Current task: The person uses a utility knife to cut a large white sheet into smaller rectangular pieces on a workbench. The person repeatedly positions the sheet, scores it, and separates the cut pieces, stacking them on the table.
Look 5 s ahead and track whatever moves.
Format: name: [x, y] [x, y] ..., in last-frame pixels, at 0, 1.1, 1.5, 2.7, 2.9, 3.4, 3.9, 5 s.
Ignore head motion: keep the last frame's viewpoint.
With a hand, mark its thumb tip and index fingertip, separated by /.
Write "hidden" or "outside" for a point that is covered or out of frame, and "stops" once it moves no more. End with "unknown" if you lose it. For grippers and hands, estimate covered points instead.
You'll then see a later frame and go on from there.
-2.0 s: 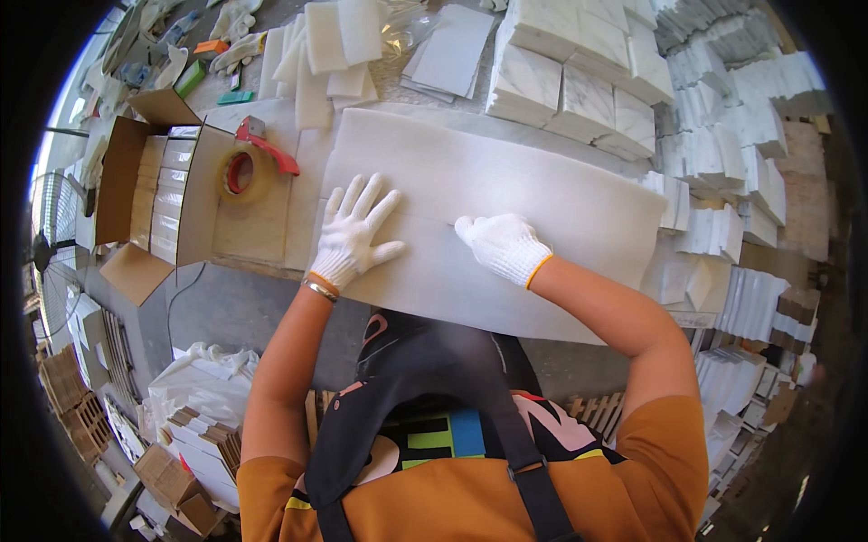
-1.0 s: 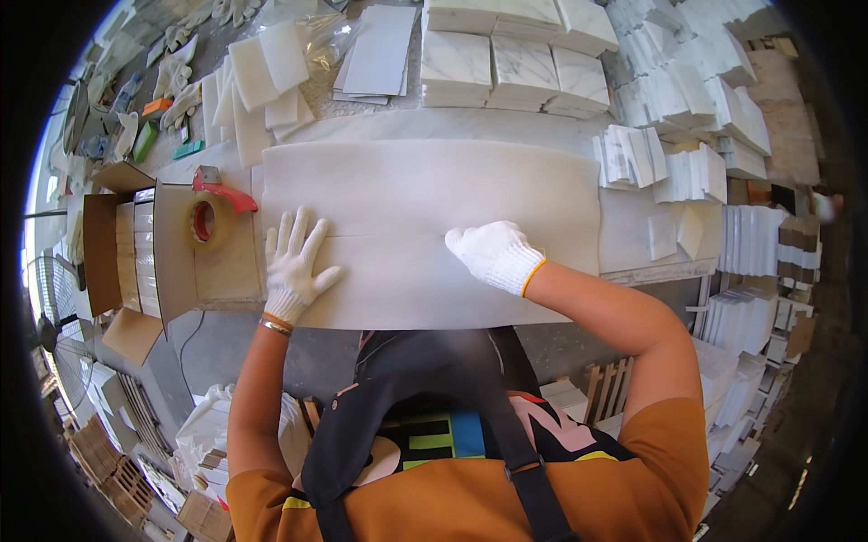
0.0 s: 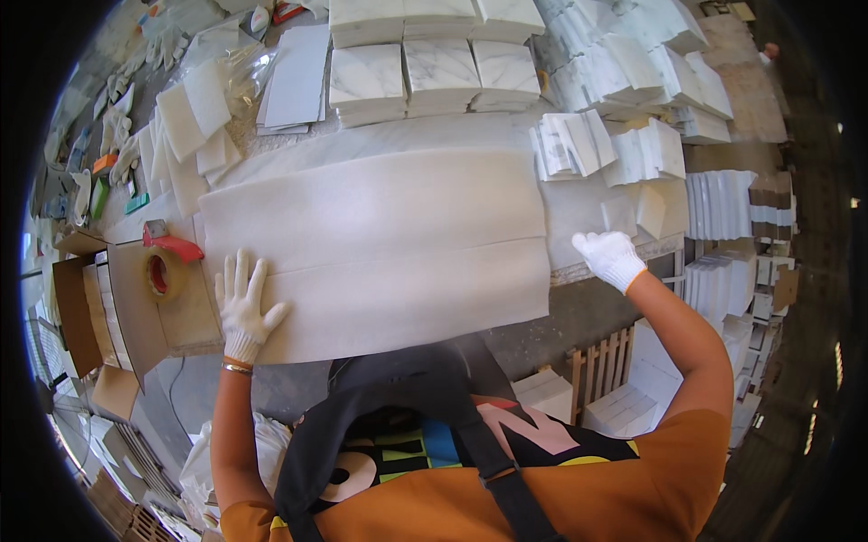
utility knife blade: [574, 240] [456, 275] [465, 271] [478, 245] [464, 239] [392, 220] [399, 182] [432, 172]
white foam sheet: [393, 264] [372, 299] [366, 293] [373, 298] [366, 301] [341, 296] [327, 281] [328, 264]
long white foam strip: [380, 206] [392, 111] outside [467, 2] stops
left hand: [280, 307]/[257, 261] [349, 130]/[333, 111] outside [377, 313]/[371, 252] [382, 337]/[384, 276] [333, 319]/[322, 275] [392, 286]/[394, 247] [411, 237]/[417, 201]
right hand: [590, 247]/[589, 244] [471, 277]/[470, 270] [478, 273]/[478, 267] [489, 260]/[489, 258] [479, 250]/[480, 248] [406, 227]/[410, 222] [409, 191]/[408, 195] [434, 184]/[446, 184]

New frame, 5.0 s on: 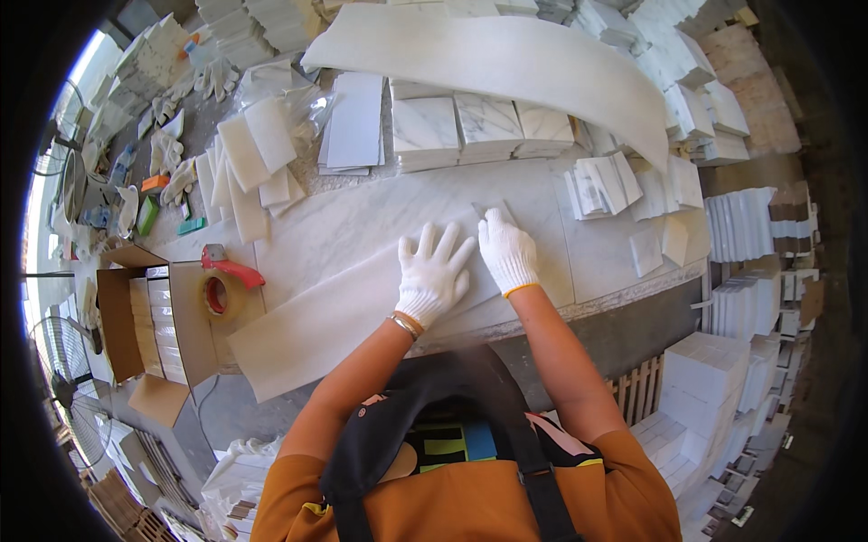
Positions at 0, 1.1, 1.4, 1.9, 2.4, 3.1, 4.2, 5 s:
utility knife blade: [480, 213] [507, 266] [528, 332] [453, 223] [454, 232] [502, 258] [484, 290] [472, 215]
white foam sheet: [387, 295] [384, 301] [371, 308] [362, 313] [360, 314] [366, 303] [363, 300] [339, 316]
bunch of small white foam rectangles: hidden hidden [542, 201] [542, 201] [542, 201] [542, 201] [542, 201] [519, 204]
left hand: [462, 272]/[468, 239] [465, 272]/[473, 239] [465, 272]/[469, 240] [447, 263]/[452, 251] [445, 266]/[446, 254] [464, 272]/[460, 251] [444, 269]/[442, 254] [424, 292]/[424, 264]
right hand: [482, 224]/[492, 224] [516, 281]/[522, 281] [535, 337]/[544, 335] [462, 232]/[474, 231] [464, 246]/[472, 243] [506, 273]/[517, 272] [491, 302]/[500, 299] [475, 232]/[480, 234]

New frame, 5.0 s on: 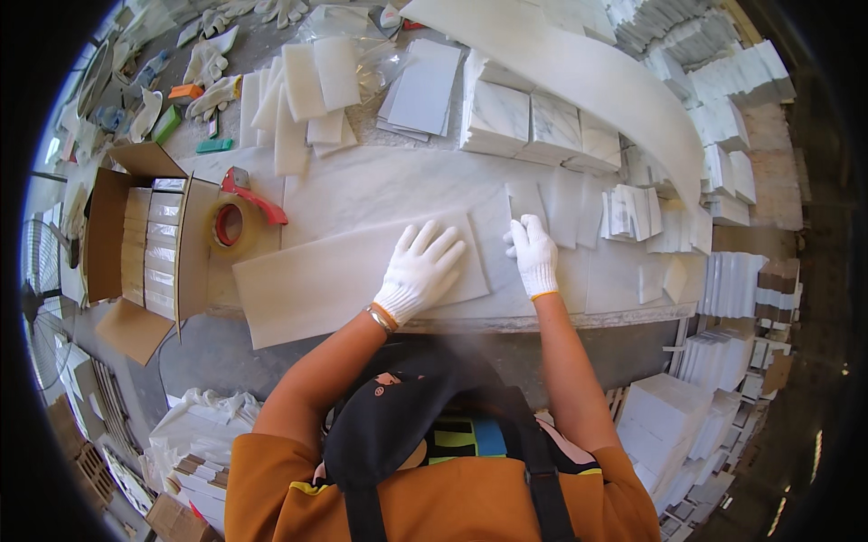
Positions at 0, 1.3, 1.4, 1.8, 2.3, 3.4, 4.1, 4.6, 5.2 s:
utility knife blade: [513, 209] [471, 195] [471, 199] [499, 316] [478, 204] [503, 205] [468, 193] [480, 233] [476, 205]
white foam sheet: [359, 276] [378, 258] [378, 259] [384, 257] [377, 260] [400, 248] [400, 250] [402, 253] [389, 256]
left hand: [453, 271]/[461, 243] [461, 234]/[463, 216] [461, 234]/[463, 215] [460, 235]/[463, 214] [446, 254]/[454, 228] [443, 246]/[449, 214] [444, 246]/[449, 214] [446, 245]/[451, 214] [442, 250]/[446, 220]
right hand: [512, 225]/[514, 228] [479, 205]/[487, 205] [480, 211]/[488, 210] [507, 322]/[515, 322] [482, 216]/[479, 223] [508, 221]/[505, 227] [473, 204]/[483, 203] [486, 245]/[494, 242] [482, 221]/[484, 225]

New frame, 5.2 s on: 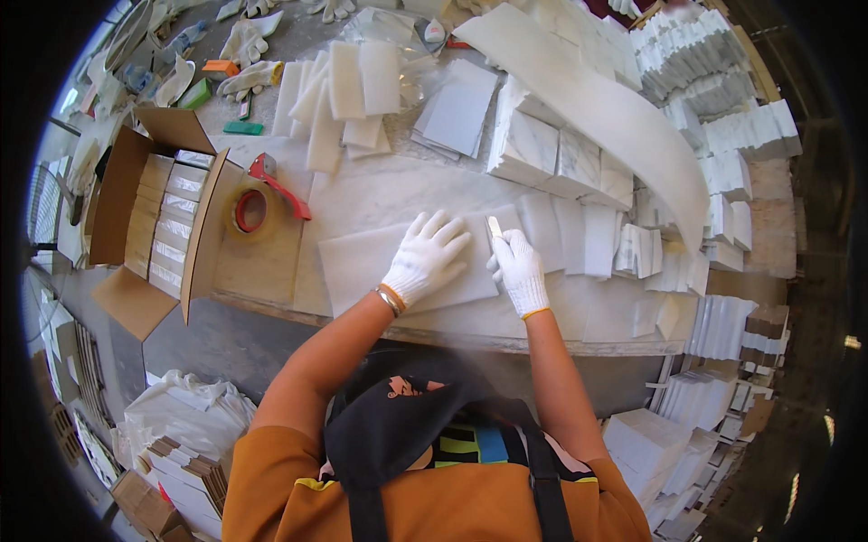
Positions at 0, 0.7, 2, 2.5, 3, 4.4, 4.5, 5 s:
utility knife blade: [495, 228] [492, 233] [464, 214] [494, 340] [489, 238] [496, 307] [492, 272] [514, 242]
white foam sheet: [407, 266] [421, 262] [419, 265] [408, 270] [429, 263] [422, 264] [429, 261] [437, 258]
left hand: [458, 266]/[466, 238] [461, 253]/[468, 235] [443, 259]/[454, 240] [445, 261]/[454, 242] [456, 257]/[462, 237] [442, 262]/[448, 242] [448, 258]/[454, 237] [431, 263]/[434, 238]
right hand: [499, 243]/[500, 248] [493, 243]/[492, 251] [472, 228]/[477, 227] [500, 346]/[509, 347] [488, 250]/[489, 256] [497, 323]/[503, 325] [492, 286]/[492, 293] [515, 250]/[511, 255]

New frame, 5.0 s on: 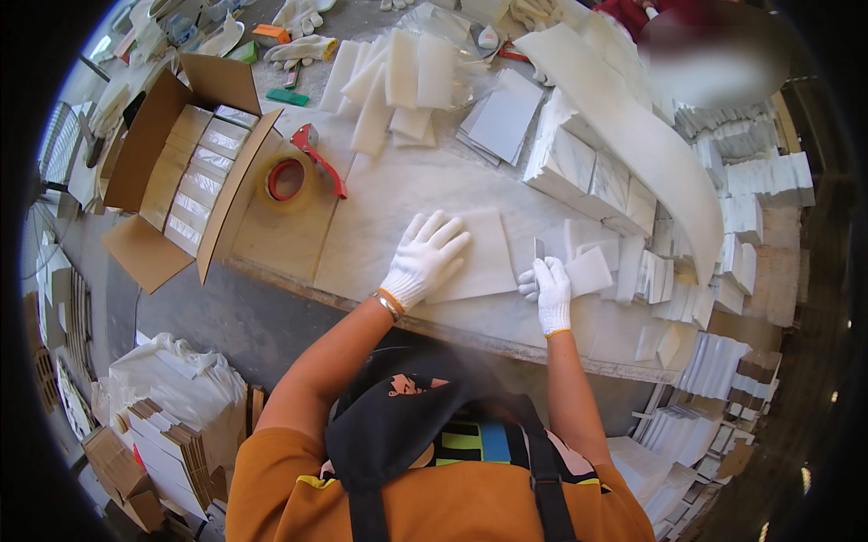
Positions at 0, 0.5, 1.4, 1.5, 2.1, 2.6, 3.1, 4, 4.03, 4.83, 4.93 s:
utility knife blade: [538, 251] [496, 218] [469, 215] [469, 215] [467, 215] [461, 215] [474, 293] [607, 282] [607, 281] [620, 276] [620, 269]
bunch of small white foam rectangles: [586, 266] [572, 248] [572, 248] [572, 248] [572, 248] [572, 248] [572, 248] [567, 246] [568, 243] [549, 244] [548, 241]
left hand: [458, 259]/[465, 235] [459, 261]/[465, 235] [409, 233]/[411, 209] [422, 242]/[426, 218] [442, 261]/[449, 227] [444, 262]/[449, 227] [447, 262]/[450, 226] [502, 214]/[495, 193] [511, 217]/[504, 186] [502, 233]/[485, 207] [497, 225]/[485, 205]
right hand: [538, 259]/[534, 263] [498, 229]/[507, 233] [471, 228]/[481, 229] [471, 227]/[479, 229] [468, 228]/[477, 231] [465, 229]/[471, 231] [481, 311]/[487, 309] [610, 291]/[604, 298] [609, 289]/[602, 296] [615, 287]/[616, 289] [618, 281]/[620, 283]

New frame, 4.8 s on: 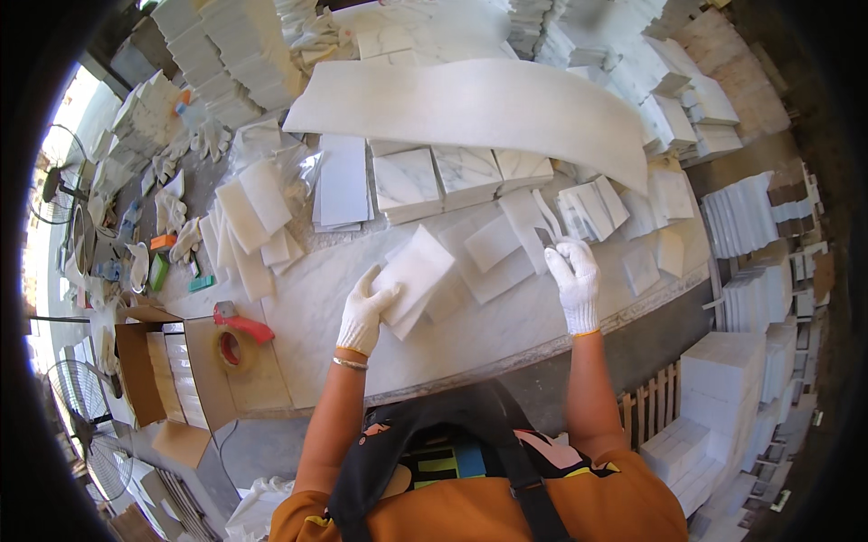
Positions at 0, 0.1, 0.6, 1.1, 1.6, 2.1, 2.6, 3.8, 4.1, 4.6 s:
utility knife blade: [545, 240] [545, 230] [504, 228] hidden hidden hidden [296, 176] [615, 151] [526, 261] [494, 320]
long white foam strip: [477, 104] [477, 104] [477, 104] [477, 104] [477, 104] [477, 104] [477, 104] [431, 112] [340, 296] [376, 343]
bunch of small white foam rectangles: [441, 268] [434, 269] [455, 259] [453, 256] [422, 268] [250, 238] [213, 232] [217, 244] stops
left hand: [396, 286]/[382, 266] [385, 285]/[379, 266] [433, 276]/[420, 268] [455, 275]/[442, 249] [416, 291]/[400, 258] [246, 269]/[252, 230] [235, 241]/[200, 231] [268, 171]/[263, 155] [242, 417]/[229, 397] [329, 435]/[312, 417]
right hand: [546, 255]/[550, 255] [549, 245]/[555, 243] [512, 234]/[516, 240] [483, 251]/[481, 252] [457, 266]/[448, 252] [316, 213]/[307, 201] [296, 186]/[301, 191] [612, 159]/[606, 157] [525, 269]/[520, 269] [494, 319]/[497, 325]

